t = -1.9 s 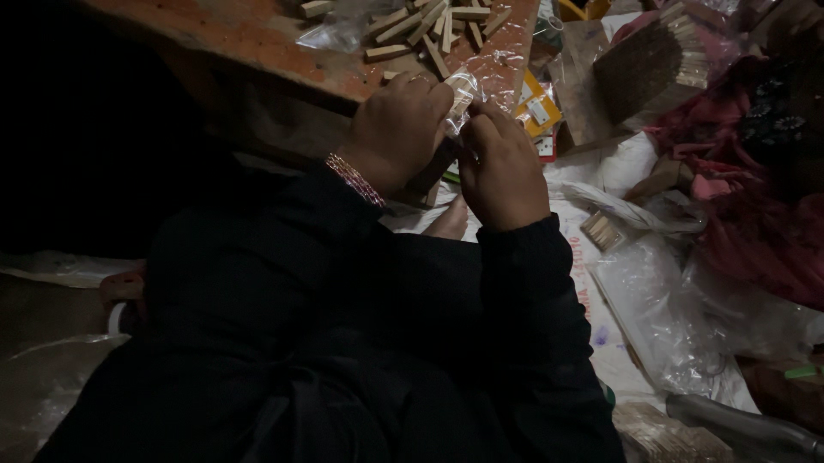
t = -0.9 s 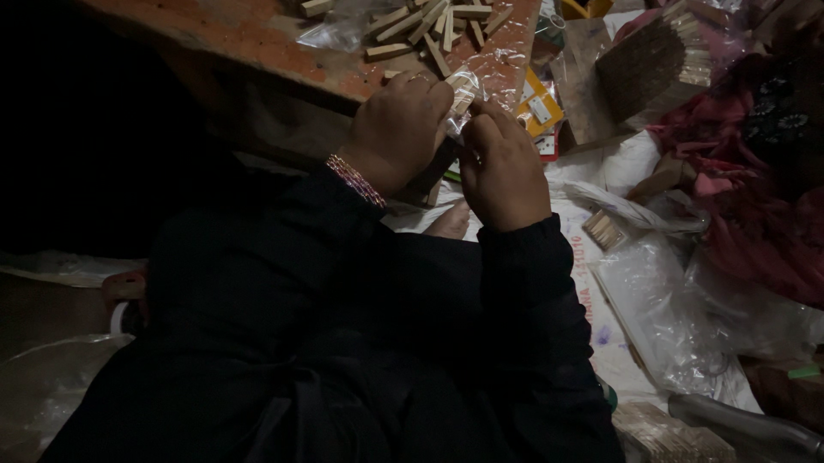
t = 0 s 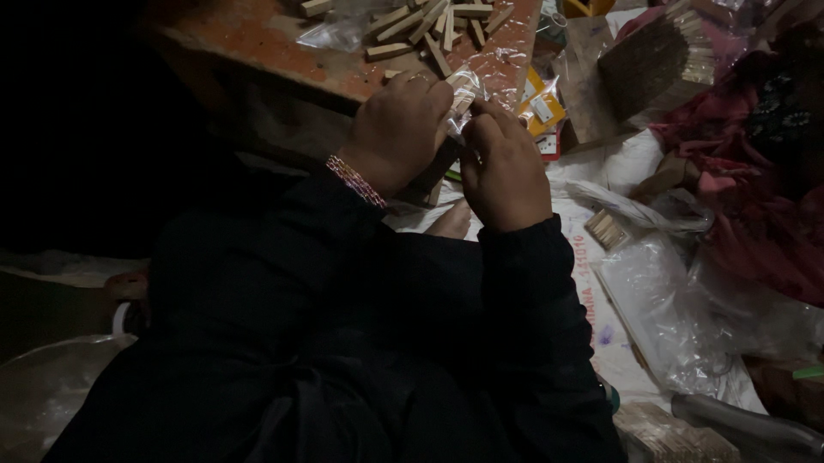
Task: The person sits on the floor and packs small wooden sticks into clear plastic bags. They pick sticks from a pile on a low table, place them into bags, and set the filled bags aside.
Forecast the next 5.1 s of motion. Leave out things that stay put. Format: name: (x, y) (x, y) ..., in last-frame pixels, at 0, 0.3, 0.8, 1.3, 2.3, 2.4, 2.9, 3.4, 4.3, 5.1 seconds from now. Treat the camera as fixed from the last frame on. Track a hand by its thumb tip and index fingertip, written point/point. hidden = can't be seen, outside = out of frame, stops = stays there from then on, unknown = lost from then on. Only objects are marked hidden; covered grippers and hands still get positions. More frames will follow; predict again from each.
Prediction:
left hand: (453, 116)/(444, 99) (451, 117)/(442, 97) (453, 114)/(443, 96) (450, 115)/(443, 98) (447, 118)/(437, 107) (448, 118)/(438, 104) (448, 116)/(441, 104) (436, 116)/(435, 109) (379, 53)/(374, 49) (401, 77)/(388, 66)

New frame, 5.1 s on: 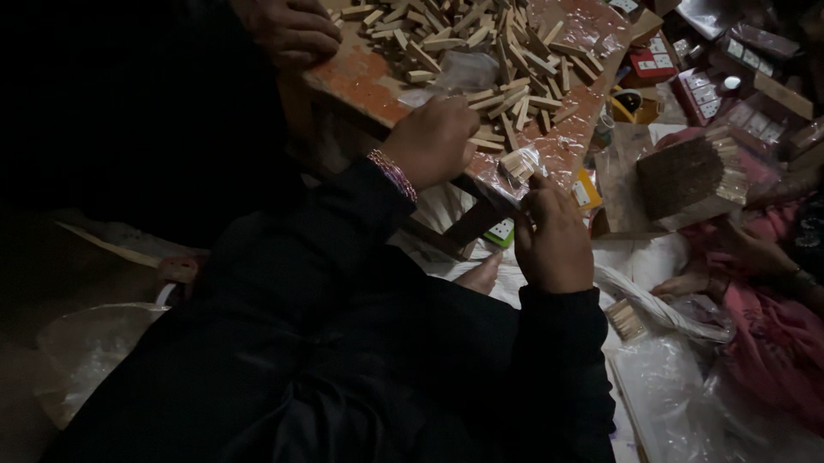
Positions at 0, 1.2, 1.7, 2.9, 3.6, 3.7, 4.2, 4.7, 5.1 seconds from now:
clear plastic bag with wooden sticks: (516, 168) (523, 170) (525, 169) (524, 172) (524, 171) (527, 170) (530, 167) stops
small bunch of wooden sticks: (483, 141) (496, 197) (495, 199) (510, 196) (512, 193) (514, 192) stops
left hand: (474, 145)/(466, 134) (482, 214)/(479, 192) (477, 218)/(480, 180) (502, 213)/(499, 191) (501, 208)/(495, 190) (504, 211)/(494, 194) (505, 205)/(496, 191) stops
right hand: (519, 213)/(528, 207) (513, 208)/(528, 205) (522, 204)/(536, 205) (511, 217)/(521, 216) (506, 235)/(522, 203) (511, 229)/(522, 206) (521, 223)/(520, 215) (516, 217)/(518, 212) (514, 220)/(515, 211)

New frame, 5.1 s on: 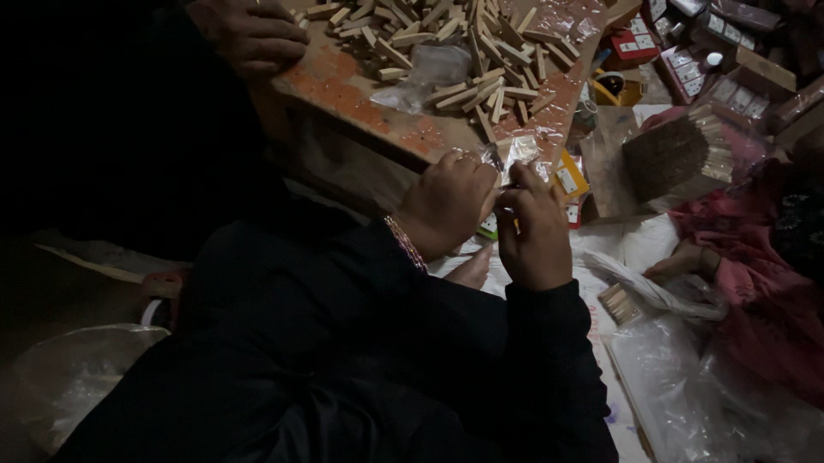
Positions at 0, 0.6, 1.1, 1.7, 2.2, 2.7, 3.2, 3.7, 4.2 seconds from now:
left hand: (496, 194)/(485, 180) (494, 200)/(486, 183) (489, 199)/(483, 185) (494, 196)/(487, 184) (482, 189)/(487, 181) (490, 189)/(492, 162) (499, 186)/(491, 169) (502, 181)/(493, 172) (491, 175)/(487, 167)

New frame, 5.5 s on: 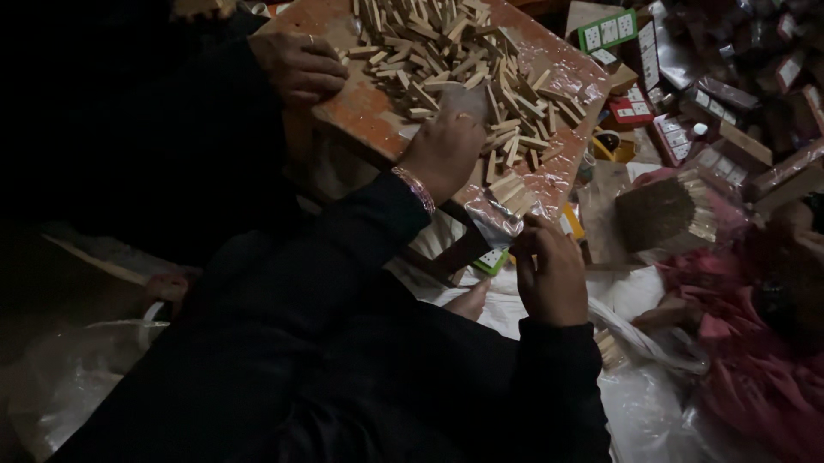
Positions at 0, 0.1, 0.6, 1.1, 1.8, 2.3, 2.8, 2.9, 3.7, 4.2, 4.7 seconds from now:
small bunch of wooden sticks: hidden hidden (456, 136) (456, 134) (452, 168) (448, 164) (449, 165) (451, 167) hidden hidden (500, 211)
left hand: (484, 128)/(479, 130) (474, 123)/(472, 124) (467, 163)/(471, 146) (506, 183)/(502, 171) (454, 156)/(443, 148) (454, 179)/(440, 170) (440, 174)/(440, 165) (441, 182)/(440, 169) (462, 228)/(460, 214) (472, 230)/(475, 216) (483, 228)/(484, 216)

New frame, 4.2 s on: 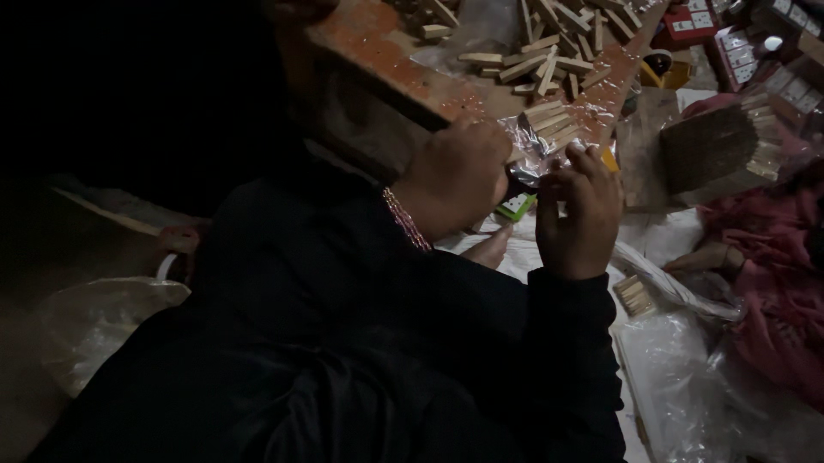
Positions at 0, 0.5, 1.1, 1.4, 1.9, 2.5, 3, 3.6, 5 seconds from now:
small bunch of wooden sticks: hidden (529, 148) (537, 163) (533, 155) (534, 157) (535, 157) hidden hidden hidden
left hand: (496, 172)/(499, 155) (509, 169)/(510, 155) (518, 178)/(519, 165) (521, 174)/(517, 158) (514, 179)/(521, 170) (524, 164)/(527, 147) (550, 157)/(539, 147) (531, 166)/(526, 155) (478, 317)/(472, 310)
right hand: (547, 183)/(549, 182) (536, 187)/(547, 176) (541, 188)/(545, 183) (536, 183)/(539, 179) (534, 181)/(537, 180) (537, 180)/(538, 181) (537, 182)/(538, 181) (533, 181)/(536, 173) (555, 168)/(557, 165)

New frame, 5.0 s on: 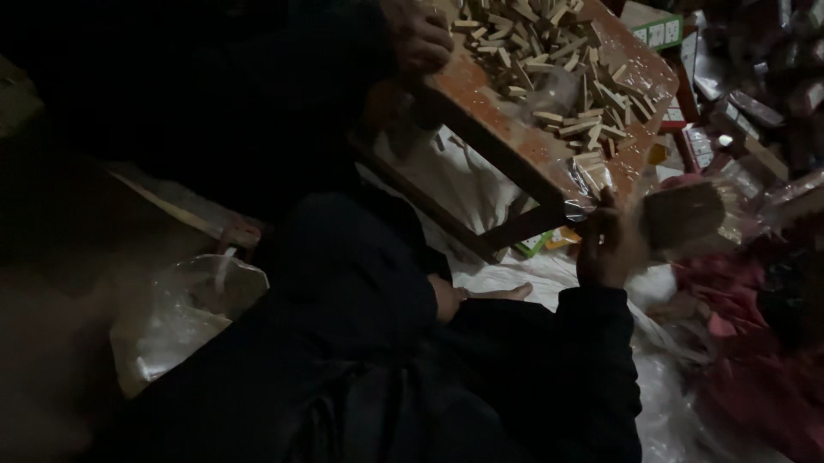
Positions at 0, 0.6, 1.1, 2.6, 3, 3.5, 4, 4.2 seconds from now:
small bunch of wooden sticks: hidden hidden hidden hidden (533, 123) (526, 140) (530, 139) (531, 146)
left hand: (535, 326)/(525, 322) (513, 266)/(500, 258) (542, 138)/(530, 140) (556, 117)/(555, 116) (523, 133)/(518, 123) (516, 136)/(513, 134) (520, 150)/(516, 138) (518, 156)/(514, 146)
right hand: (590, 212)/(591, 210) (578, 221)/(582, 213) (575, 225)/(579, 218) stops

